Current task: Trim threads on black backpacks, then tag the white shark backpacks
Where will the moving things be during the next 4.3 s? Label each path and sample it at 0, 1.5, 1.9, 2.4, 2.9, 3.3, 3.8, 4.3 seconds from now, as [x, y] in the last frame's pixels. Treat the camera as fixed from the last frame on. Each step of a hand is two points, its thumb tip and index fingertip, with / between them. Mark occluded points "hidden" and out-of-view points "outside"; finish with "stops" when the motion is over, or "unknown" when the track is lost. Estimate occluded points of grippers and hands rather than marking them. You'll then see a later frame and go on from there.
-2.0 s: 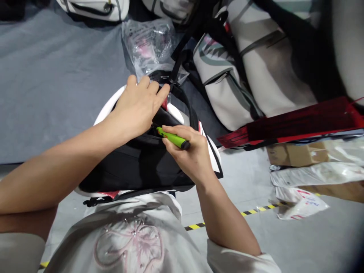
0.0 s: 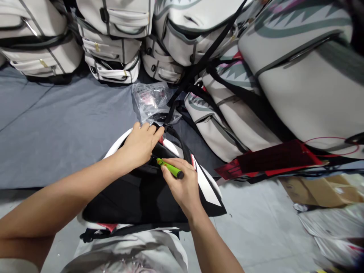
black backpack with white and red trim: [152, 190] [163, 189] [162, 190] [164, 188] [164, 187] [161, 185] stops
green thread-trimming pen: [169, 168] [158, 168] [159, 169] [152, 175] [143, 169] [143, 165] [145, 164] [146, 165]
left hand: [152, 148]/[163, 128] [135, 158]/[156, 123] [132, 151]/[156, 126] [126, 152]/[151, 126] [124, 151]/[149, 126] [123, 149]/[147, 125] [124, 154]/[147, 126] [122, 151]/[148, 127]
right hand: [163, 166]/[161, 161] [151, 168]/[148, 161] [153, 168]/[152, 161] [145, 175]/[144, 168] [138, 170]/[135, 162] [137, 166]/[133, 159] [140, 165]/[136, 158] [139, 165]/[133, 157]

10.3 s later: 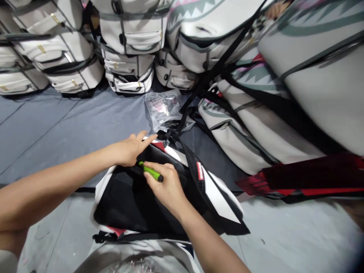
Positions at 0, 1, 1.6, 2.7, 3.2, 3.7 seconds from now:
black backpack with white and red trim: [162, 196] [158, 177] [159, 195] [145, 206] [155, 211] [166, 199]
green thread-trimming pen: [151, 171] hidden [202, 115] hidden [130, 164] [205, 163]
small black tag: hidden [169, 124] [185, 117] hidden hidden hidden
left hand: [130, 157]/[154, 136] [126, 159]/[154, 138] [137, 158]/[153, 137] [126, 177]/[121, 157] unknown
right hand: [144, 172]/[140, 164] [173, 128]/[173, 127] [186, 115]/[186, 117] [155, 173]/[148, 172] [124, 170]/[127, 161] [178, 175]/[178, 178]

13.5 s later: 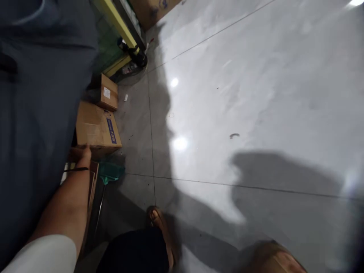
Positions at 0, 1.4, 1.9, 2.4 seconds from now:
large open cardboard box: [96, 129] [206, 192] [204, 195] [205, 188]
left hand: [89, 143]/[81, 141] [192, 175]/[188, 168] [184, 197]/[185, 195] [188, 194]/[193, 192]

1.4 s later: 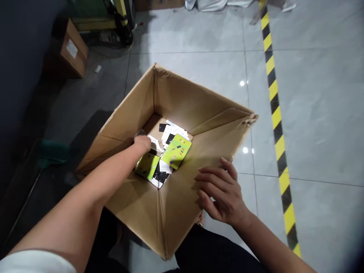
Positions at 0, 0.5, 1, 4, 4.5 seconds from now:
left hand: [154, 152]/[151, 147] [144, 170]/[144, 169] [147, 167]/[151, 167] unknown
right hand: [200, 187]/[197, 190] [200, 191]/[192, 187] [197, 190]/[188, 185] unknown

